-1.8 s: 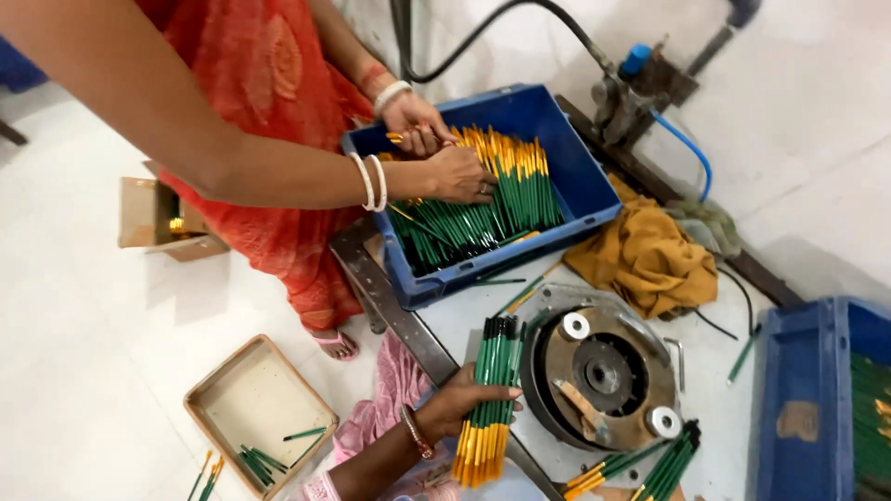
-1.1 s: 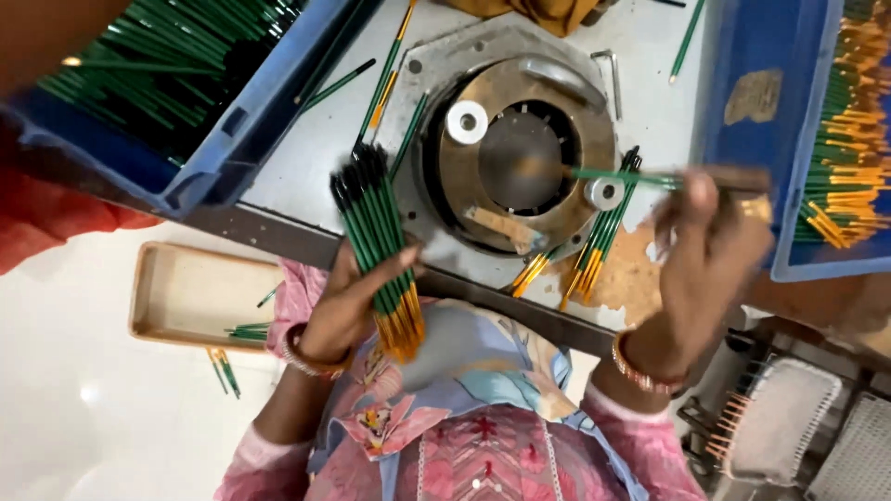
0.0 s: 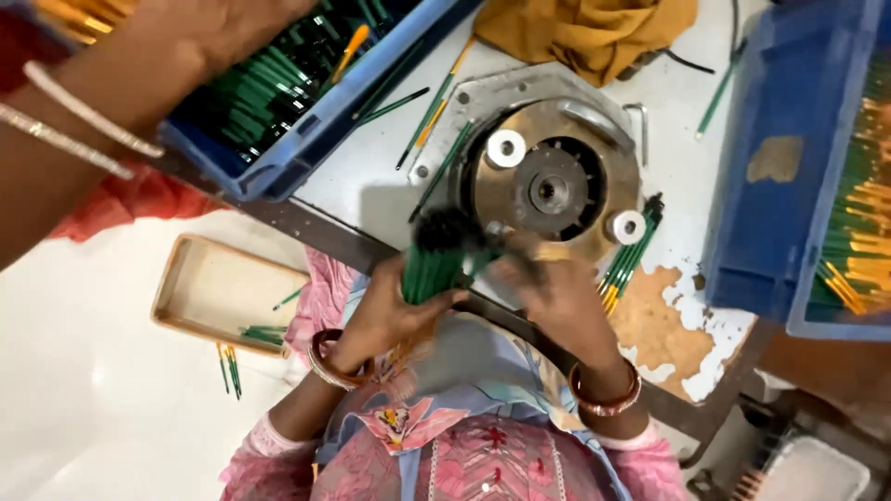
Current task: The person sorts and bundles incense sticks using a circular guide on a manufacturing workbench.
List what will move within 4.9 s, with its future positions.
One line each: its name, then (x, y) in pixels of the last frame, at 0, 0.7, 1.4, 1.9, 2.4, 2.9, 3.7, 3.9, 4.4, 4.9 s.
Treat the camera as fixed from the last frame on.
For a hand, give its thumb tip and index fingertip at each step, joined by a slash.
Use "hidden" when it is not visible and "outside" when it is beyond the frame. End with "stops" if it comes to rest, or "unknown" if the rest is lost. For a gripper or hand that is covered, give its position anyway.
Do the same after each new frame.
bundle of green and orange brushes: (434, 271) (403, 260) (436, 272) (413, 270) (408, 262) (424, 270) (407, 260) (399, 267) (426, 269) (415, 269)
small bunch of green and orange brushes: (494, 262) (564, 193) (504, 270) (567, 209) (573, 190) (607, 238) (573, 207) (569, 211) (525, 276) (566, 206)
left hand: (456, 294)/(452, 265) (426, 269)/(421, 249) (458, 298)/(451, 271) (432, 269)/(431, 255) (422, 259)/(420, 248) (456, 292)/(447, 256) (431, 270)/(423, 246) (418, 265)/(410, 237) (455, 296)/(450, 272) (433, 276)/(431, 262)
right hand: (536, 270)/(542, 240) (561, 202)/(571, 188) (519, 279)/(508, 248) (571, 218)/(579, 204) (565, 198)/(578, 191) (551, 249)/(544, 236) (564, 216)/(573, 196) (558, 212)/(573, 198) (529, 260)/(526, 251) (566, 215)/(569, 198)

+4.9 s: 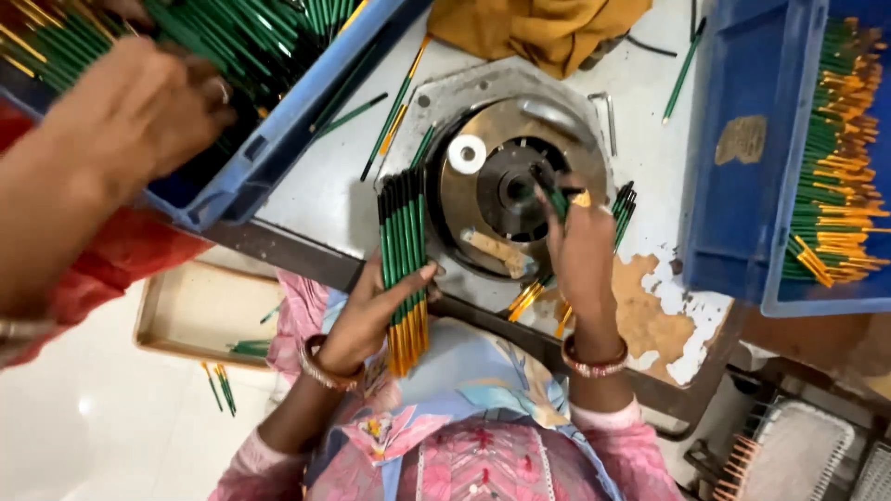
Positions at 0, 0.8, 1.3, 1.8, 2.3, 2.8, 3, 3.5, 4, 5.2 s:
bundle of green and orange brushes: (405, 267) (400, 280) (427, 281) (399, 273) (393, 273) (402, 269) (400, 268) (389, 266) (423, 279) (388, 283)
small bunch of green and orange brushes: (554, 198) (596, 229) (548, 267) (547, 208) (541, 192) (682, 227) (633, 229) (549, 197) (496, 276) (568, 234)
left hand: (423, 273)/(421, 259) (427, 283)/(423, 267) (452, 308)/(453, 277) (426, 274)/(422, 254) (408, 270)/(407, 254) (431, 282)/(427, 255) (420, 278)/(417, 248) (410, 265)/(406, 247) (438, 299)/(435, 276) (420, 291)/(417, 275)
right hand: (554, 206)/(558, 189) (543, 208)/(547, 201) (523, 271)/(530, 262) (542, 221)/(556, 187) (539, 203)/(554, 183) (610, 226)/(614, 234) (614, 218)/(624, 215) (542, 208)/(561, 185) (500, 273)/(512, 258) (521, 235)/(536, 205)

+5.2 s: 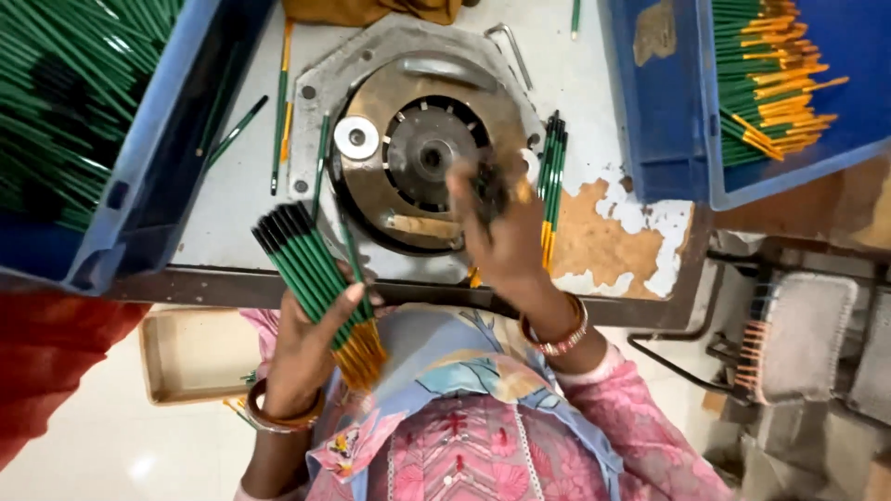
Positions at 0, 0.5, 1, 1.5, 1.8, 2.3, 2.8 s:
bundle of green and orange brushes: (320, 289) (317, 286) (308, 281) (350, 282) (331, 275) (337, 281) (338, 283)
small bunch of green and orange brushes: (487, 192) (585, 198) (456, 167) (454, 240) (596, 156) (466, 169) (486, 163)
left hand: (356, 289)/(351, 273) (337, 276)/(338, 257) (332, 270)/(334, 254) (378, 287)/(373, 271) (355, 269)/(357, 258) (359, 276)/(356, 258) (364, 279)/(360, 266)
right hand: (441, 206)/(447, 170) (516, 180)/(526, 171) (458, 185)/(463, 156) (462, 227)/(472, 215) (540, 159)/(543, 159) (471, 191)/(475, 159) (453, 174)/(464, 164)

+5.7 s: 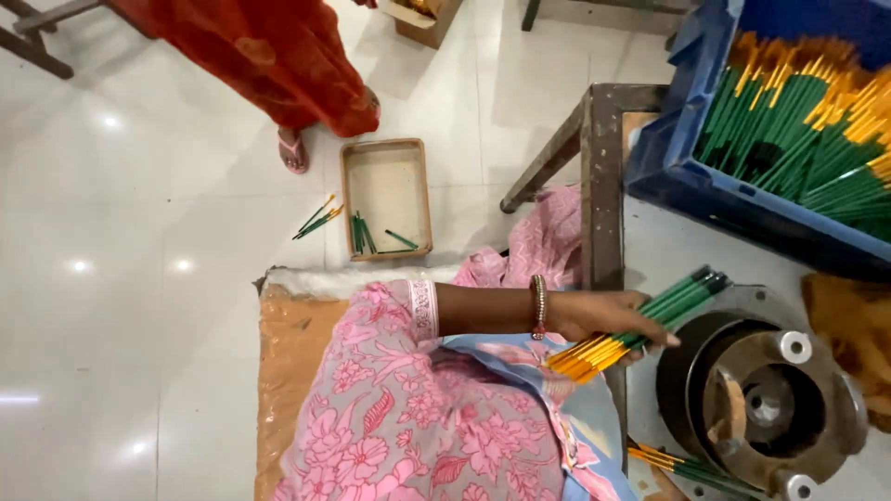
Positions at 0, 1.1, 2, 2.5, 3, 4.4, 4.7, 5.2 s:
bundle of green and orange brushes: (640, 323) (610, 363) outside outside (712, 138) hidden hidden hidden
blue plastic crate of brushes: (787, 125) (787, 125) (787, 125) (811, 137) (844, 124) (872, 155) stops
left hand: (673, 336)/(664, 340) (422, 5)/outside (796, 195)/(841, 128) (720, 83)/(738, 13) (686, 148)/(682, 76) (756, 185)/(741, 144) (703, 154)/(751, 155) (793, 176)/(808, 177)
right hand: (739, 459)/(767, 430) (607, 398)/(638, 374) outside (847, 485)/(843, 484) (693, 171)/(730, 158) outside outside outside

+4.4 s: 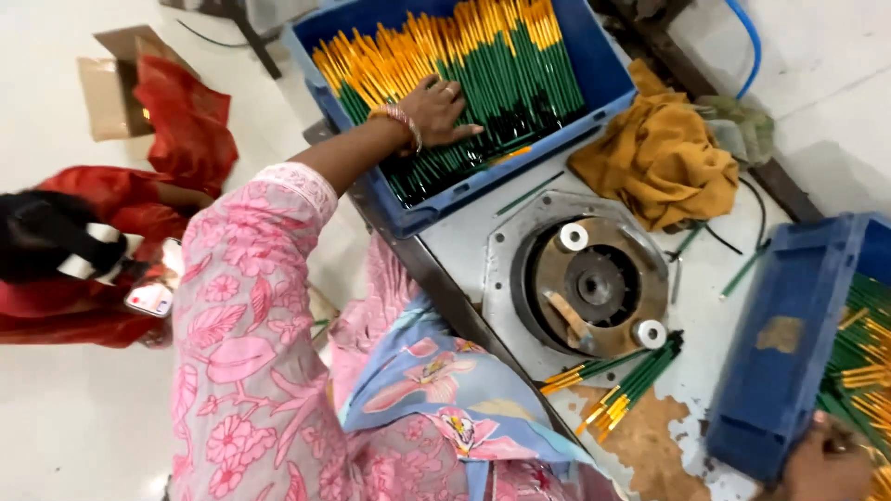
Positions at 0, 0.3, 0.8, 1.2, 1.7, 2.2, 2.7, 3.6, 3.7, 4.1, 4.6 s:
thick bundle of green and orange brushes: hidden hidden hidden (389, 81) (482, 69) (451, 34) (413, 41) (387, 200) (388, 204) (482, 229) (508, 315)
single green brush with orange tip: hidden hidden hidden hidden (596, 109) (566, 197) (566, 197) (574, 216) (572, 212) (758, 292) (697, 344)
left hand: (477, 135)/(450, 110) (435, 132)/(466, 111) (499, 108)/(508, 103) (443, 127)/(443, 119) (486, 96)/(505, 53) (484, 17)/outside outside (337, 115)/(359, 102) (342, 118)/(362, 109) (462, 200)/(483, 162) (534, 308)/(528, 292)
right hand: (814, 431)/(817, 437) (811, 436)/(813, 441) (798, 434)/(801, 441) (797, 437)/(799, 446) (781, 439)/(782, 444) (783, 428)/(788, 434) (793, 426)/(794, 431) (575, 222)/(580, 213) (583, 211)/(587, 211) (767, 294)/(773, 299) (700, 346)/(692, 343)

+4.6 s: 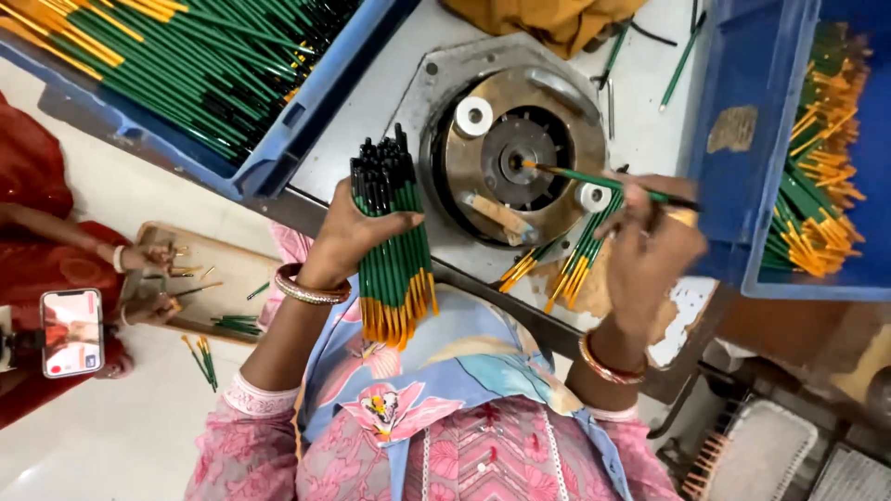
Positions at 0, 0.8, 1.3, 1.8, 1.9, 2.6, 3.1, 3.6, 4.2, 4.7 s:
thick bundle of green and orange brushes: (391, 239) (398, 247) (384, 233) (379, 263) (378, 264) (431, 271) (387, 270) (387, 273) (382, 245) (378, 266)
small bunch of green and orange brushes: hidden (553, 160) (671, 166) (556, 172) (547, 170) (494, 252) (551, 182) (546, 173) (677, 177) (552, 175)
left hand: (416, 218)/(405, 201) (422, 222)/(411, 206) (422, 232)/(413, 211) (401, 234)/(395, 213) (399, 237)/(390, 216) (458, 278)/(455, 218) (406, 237)/(394, 210) (404, 240)/(392, 207) (414, 231)/(412, 210) (394, 235)/(387, 206)
right hand: (616, 182)/(610, 178) (541, 160)/(540, 157) (620, 171)/(617, 181) (544, 167)/(558, 158) (544, 172)/(552, 166) (508, 249)/(514, 224) (551, 192)/(564, 172) (537, 176)/(550, 164) (621, 183)/(615, 197) (541, 175)/(559, 166)

